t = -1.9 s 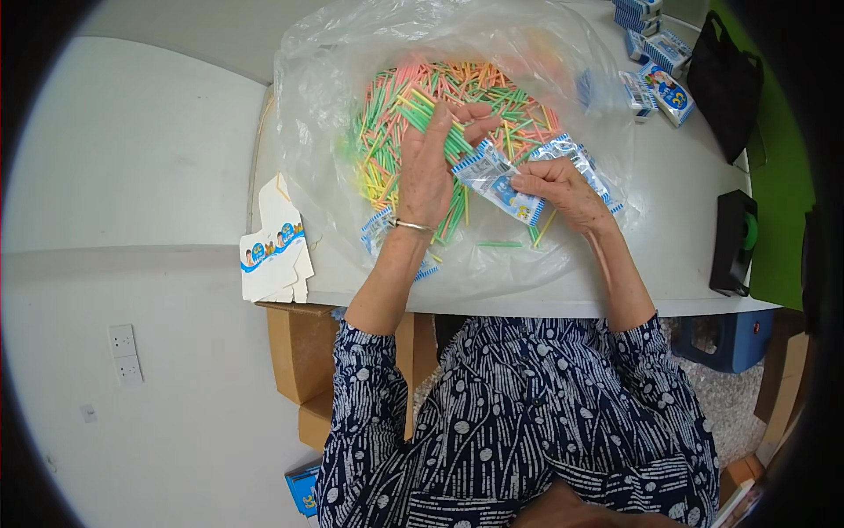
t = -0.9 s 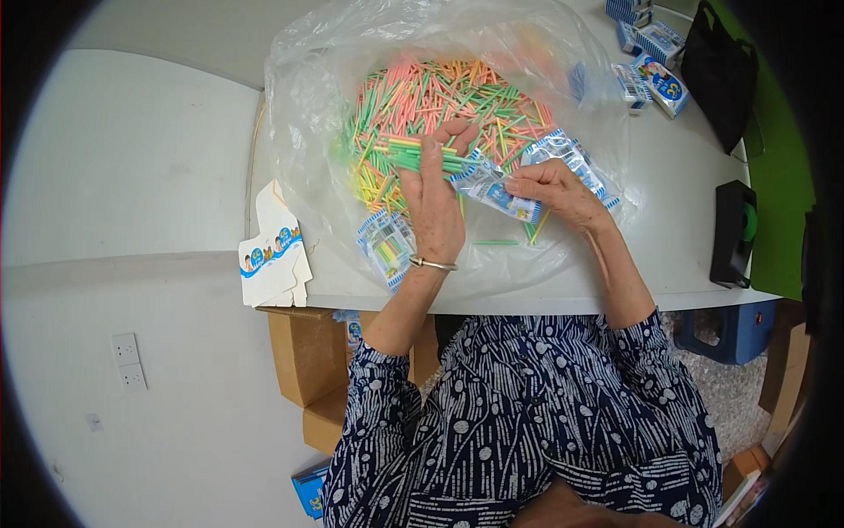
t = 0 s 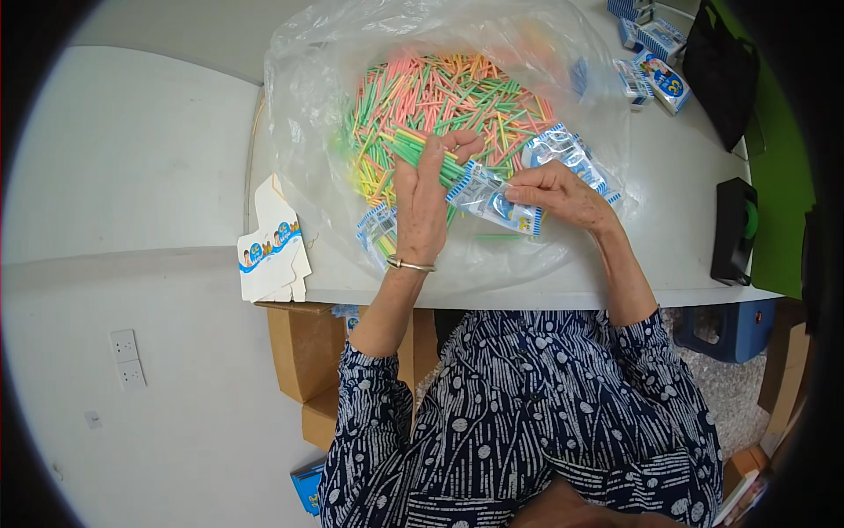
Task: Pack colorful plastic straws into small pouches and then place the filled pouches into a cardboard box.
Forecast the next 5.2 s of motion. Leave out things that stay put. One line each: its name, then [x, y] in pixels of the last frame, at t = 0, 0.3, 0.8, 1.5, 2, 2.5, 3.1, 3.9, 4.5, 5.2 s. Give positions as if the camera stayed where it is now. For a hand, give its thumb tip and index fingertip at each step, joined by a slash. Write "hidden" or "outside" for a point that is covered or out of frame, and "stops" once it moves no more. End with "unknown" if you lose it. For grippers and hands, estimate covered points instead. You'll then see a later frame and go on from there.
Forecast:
blue-and-white striped pouch: [494, 199] [497, 192] [499, 197] [486, 172] [480, 158] [488, 173] [556, 107] [545, 123] [500, 178] [500, 183]
bunch of mostly green straws: [425, 156] [427, 157] [434, 156] [435, 144] [481, 165] [492, 178] [553, 113] [544, 127] [505, 184] [501, 188]
few pink, yellow and green straws: hidden hidden hidden hidden hidden hidden [486, 197] [490, 197] [456, 99] [472, 138]
left hand: [434, 137]/[463, 139] [436, 143]/[461, 137] [453, 150]/[478, 144] [454, 140]/[465, 120] [457, 139]/[450, 114] [479, 147]/[470, 120] [495, 217]/[498, 195] [538, 223]/[546, 209] [459, 105]/[434, 69] [468, 146]/[454, 120]
right hand: [509, 196]/[507, 206] [511, 193]/[512, 205] [509, 194]/[509, 204] [500, 174]/[492, 172] [497, 157]/[486, 152] [495, 173]/[485, 172] [554, 128]/[544, 131] [547, 135]/[536, 134] [509, 186]/[510, 195] [503, 190]/[507, 203]

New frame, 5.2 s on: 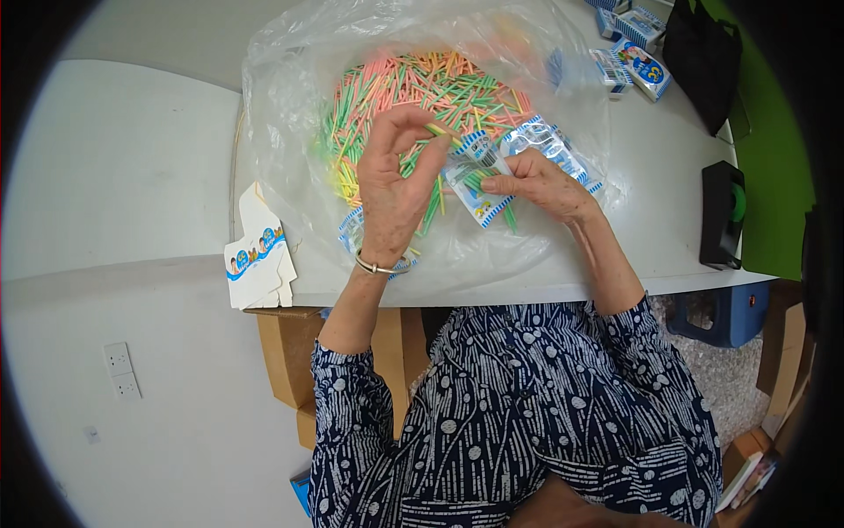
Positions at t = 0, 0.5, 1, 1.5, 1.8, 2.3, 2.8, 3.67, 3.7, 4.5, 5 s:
blue-and-white striped pouch: [477, 178] [471, 165] [459, 165] [458, 178] [460, 182] [481, 154] [510, 128] [499, 144] [495, 150] [447, 181] [346, 222]
few green straws: hidden hidden hidden hidden [507, 213] [507, 213] [482, 181] [422, 113] [414, 104] hidden hidden
left hand: [440, 143]/[425, 117] [465, 164]/[447, 137] [458, 165]/[432, 126] [461, 171]/[439, 130] [464, 171]/[446, 130] [468, 169]/[447, 129] [501, 226]/[513, 211] [436, 135]/[433, 119] [423, 117]/[418, 101] [420, 172]/[420, 151] [398, 182]/[386, 162]
right hand: [480, 185]/[485, 198] [485, 161]/[469, 171] [479, 171]/[474, 178] [478, 184]/[480, 190] [474, 191]/[478, 199] [491, 165]/[484, 165] [508, 139]/[505, 148] [500, 153]/[502, 167] [497, 156]/[500, 172] [492, 177]/[494, 178] [551, 153]/[561, 136]

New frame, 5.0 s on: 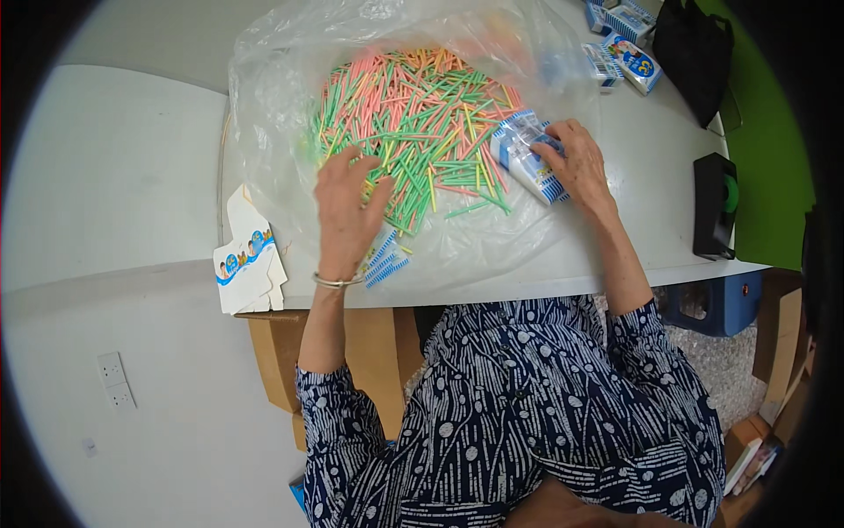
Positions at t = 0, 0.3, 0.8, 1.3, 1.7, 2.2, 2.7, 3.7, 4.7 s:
blue-and-white striped pouch: [530, 148] [502, 135] [479, 176] [476, 156] [520, 114] [517, 114] [512, 117] [468, 84] [472, 137]
bunch of colorful straws: hidden hidden hidden hidden hidden hidden hidden [421, 102] [400, 91]
left hand: [385, 183]/[372, 163] [478, 143]/[466, 123] [466, 157]/[463, 153] [425, 146]/[423, 139] [437, 160]/[425, 118] [412, 114]/[408, 99] [417, 106]/[411, 90] [430, 84]/[445, 87] [379, 62]/[409, 68]
right hand: [539, 148]/[549, 131] [528, 144]/[529, 122] [495, 165]/[494, 162] [503, 151]/[503, 161] [540, 115]/[533, 128] [532, 116]/[534, 135] [525, 118]/[525, 136] [469, 89]/[456, 85] [488, 137]/[480, 147]

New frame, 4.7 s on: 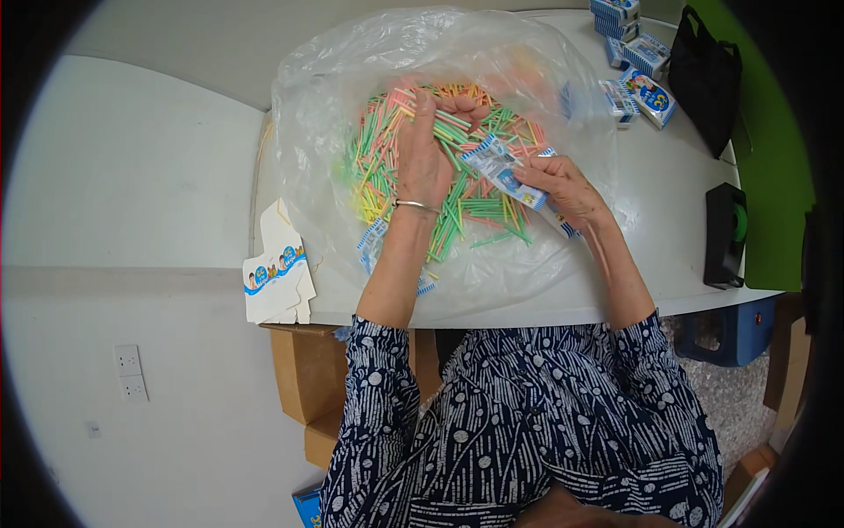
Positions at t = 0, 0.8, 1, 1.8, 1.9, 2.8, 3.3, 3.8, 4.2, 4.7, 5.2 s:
blue-and-white striped pouch: [505, 172] [511, 185] [502, 176] [484, 174] [487, 176] [486, 162] [488, 168] [487, 177] [425, 209] [403, 232] [385, 250]
blue-and-white striped pouch: [557, 199] [557, 199] [557, 199] [557, 199] [557, 199] [557, 199] [557, 199] [557, 199] [538, 201] [564, 180] [569, 157]
bunch of colorful straws: [440, 124] [464, 137] [460, 132] [484, 182] [487, 184] [486, 175] [488, 180] [489, 186] [431, 216] hidden hidden
left hand: [423, 95]/[450, 103] [483, 132]/[507, 141] [476, 131]/[479, 120] [482, 154]/[480, 133] [484, 156]/[481, 134] [496, 172]/[468, 119] [490, 178]/[478, 140] [493, 174]/[481, 142] [434, 202]/[423, 175] [427, 229]/[397, 201] [455, 215]/[434, 203]
right hand: [518, 171]/[511, 180] [520, 182]/[506, 181] [510, 173]/[500, 174] [495, 182]/[482, 172] [495, 189]/[483, 180] [495, 188]/[484, 175] [493, 188]/[483, 180] [494, 199]/[486, 194] [537, 191]/[541, 183] [582, 170]/[585, 159] [548, 131]/[551, 124]

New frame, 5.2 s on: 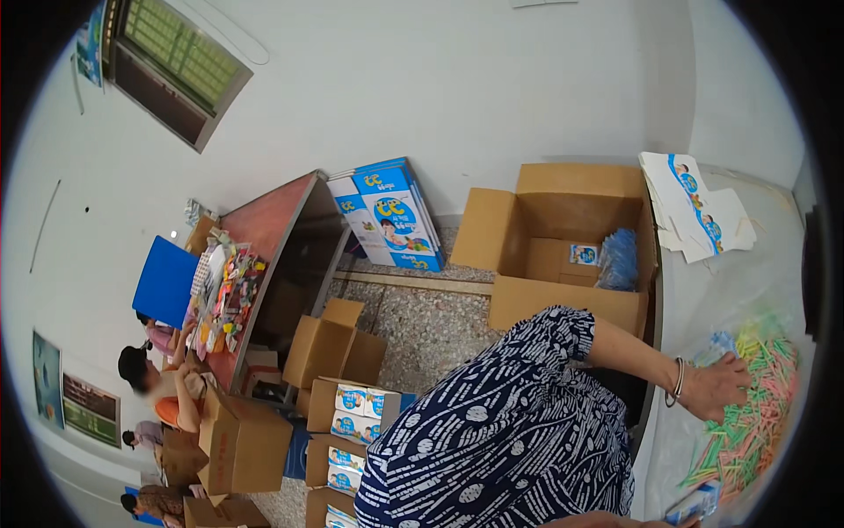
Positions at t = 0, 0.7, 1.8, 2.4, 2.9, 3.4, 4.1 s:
blue-and-white striped pouch: [694, 506] outside [696, 466] [706, 491] [719, 484] [748, 461] [758, 446]
bunch of mostly green straws: hidden hidden hidden hidden hidden [784, 381] [756, 413]
left hand: [714, 422]/[728, 407] [717, 476]/[737, 458] [709, 453]/[712, 449] [734, 405]/[746, 384] [741, 399]/[749, 381] [779, 400]/[773, 400] [763, 425]/[771, 399]
right hand: [713, 488]/[715, 491] outside [694, 472]/[687, 479] [704, 501]/[689, 504] [713, 497]/[699, 498] [742, 465]/[745, 448] [754, 442]/[762, 431]

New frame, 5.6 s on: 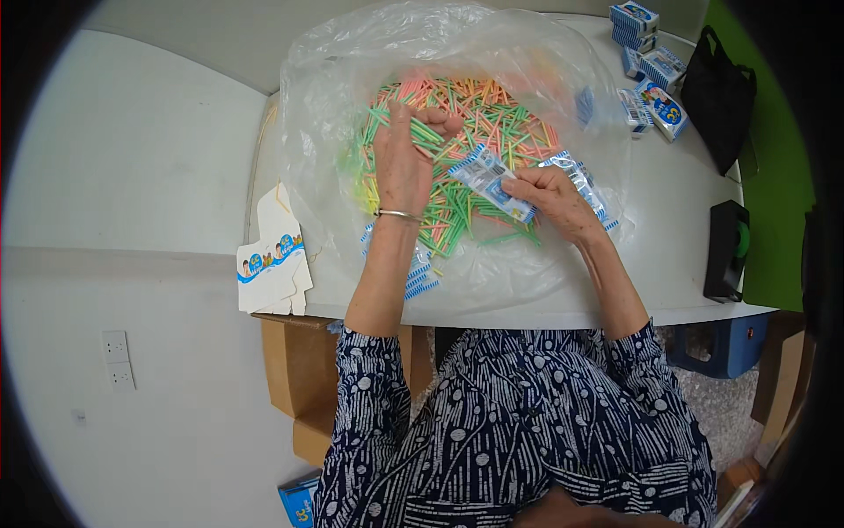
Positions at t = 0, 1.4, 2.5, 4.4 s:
blue-and-white striped pouch: [493, 183] [506, 207] [504, 218] [495, 181]
bunch of mostly green straws: [413, 129] [457, 170] [450, 181] [498, 192]
left hand: [399, 103]/[425, 112] [445, 139]/[471, 156] [446, 156]/[453, 156] [484, 169]/[465, 132]
right hand: [508, 184]/[508, 201] [515, 206]/[507, 217] [512, 214]/[506, 223] [513, 183]/[492, 188]

